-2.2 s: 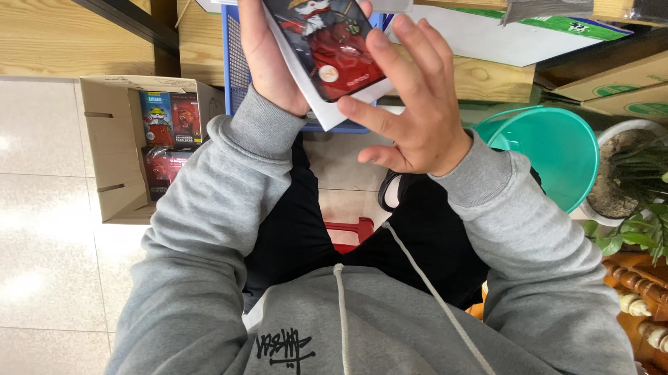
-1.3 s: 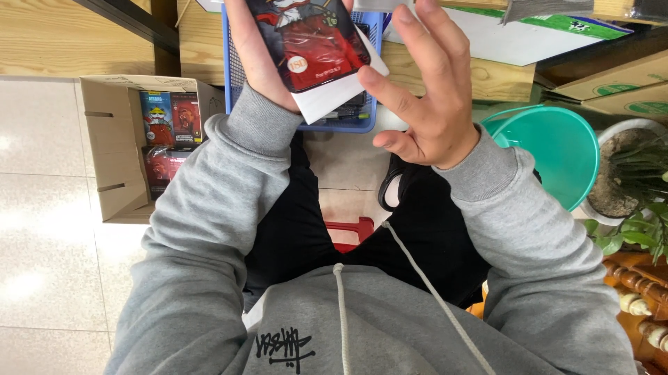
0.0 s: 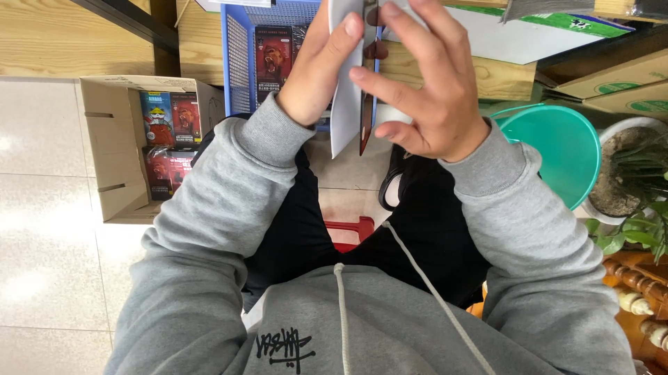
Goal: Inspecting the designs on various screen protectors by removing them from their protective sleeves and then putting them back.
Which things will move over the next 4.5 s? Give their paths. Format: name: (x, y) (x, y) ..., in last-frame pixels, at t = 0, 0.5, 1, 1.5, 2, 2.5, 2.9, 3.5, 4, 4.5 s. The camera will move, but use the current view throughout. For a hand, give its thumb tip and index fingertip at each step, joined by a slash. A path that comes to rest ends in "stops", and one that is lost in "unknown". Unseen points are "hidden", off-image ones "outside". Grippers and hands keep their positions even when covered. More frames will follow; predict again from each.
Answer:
screen protector with cartoon print: (369, 68) (380, 73) (386, 63) (391, 69) (447, 64) (449, 63) (453, 67) (450, 64) stops
translucent white protective sleeve: (348, 71) (366, 68) (368, 55) (364, 56) (349, 65) stops
left hand: (357, 17)/outside (401, 75)/outside (412, 87)/(395, 0) (402, 76)/outside (356, 18)/outside (348, 12)/outside (351, 13)/(371, 3) (353, 18)/(374, 0) stops
right hand: (388, 141)/(350, 71) (420, 94)/(398, 20) (408, 59)/outside (417, 47)/outside (505, 1)/outside (523, 6)/outside (528, 10)/(429, 2) (525, 13)/outside (517, 6)/(429, 8) (511, 8)/(425, 13)

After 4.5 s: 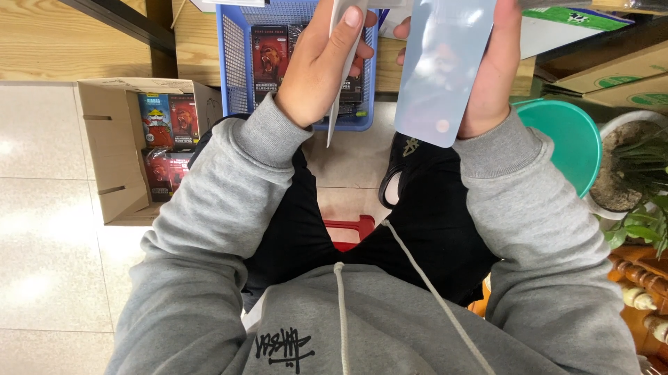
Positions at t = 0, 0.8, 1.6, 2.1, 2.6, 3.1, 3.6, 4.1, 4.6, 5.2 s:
screen protector with cartoon print: (441, 58) (419, 44) (417, 39) (474, 44) (460, 9) (438, 14) (405, 37) (382, 66) (369, 87) (362, 76)
translucent white protective sleeve: (344, 65) (344, 63) (356, 47) (383, 19) (363, 24) (377, 33) (371, 76) (369, 88) (369, 87) (362, 76)
left hand: (350, 15)/outside (350, 15)/outside (352, 9)/(347, 43) (371, 22)/(336, 57) (362, 20)/(367, 12) (370, 35)/(379, 22) (391, 57)/(380, 65) (397, 57)/(403, 49) (389, 45)/(397, 48) (374, 26)/(377, 29)
right hand: (506, 1)/(420, 7) (398, 55)/outside (378, 83)/(462, 2) (537, 52)/outside outside outside (454, 24)/outside (418, 36)/(423, 4) (394, 47)/(394, 31) (378, 60)/(392, 21)

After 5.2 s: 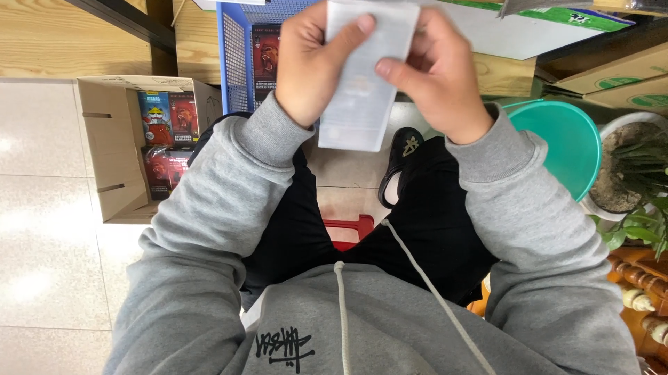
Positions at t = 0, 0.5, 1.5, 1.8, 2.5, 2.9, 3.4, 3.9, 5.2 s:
screen protector with cartoon print: (362, 75) (340, 57) (390, 75) (389, 82) (438, 62) (384, 98) (366, 116) (354, 75) hidden
translucent white protective sleeve: (362, 75) (340, 57) (390, 75) (389, 82) (438, 62) (384, 98) (366, 116) (354, 75) (324, 22)
left hand: (375, 25)/(378, 28) outside/(272, 29) (384, 41)/(376, 54) (397, 56)/(391, 58) (405, 138)/(394, 144) (404, 77)/(399, 92) (383, 41)/(375, 67) outside/(343, 22) (370, 44)/(340, 30)
right hand: (379, 59)/(392, 21) (345, 125)/(344, 135) (402, 45)/(389, 39) (440, 10)/(449, 56) outside/(501, 20) (420, 23)/(437, 65) (391, 48)/(422, 84) (366, 78)/(365, 94) (345, 101)/(378, 117)

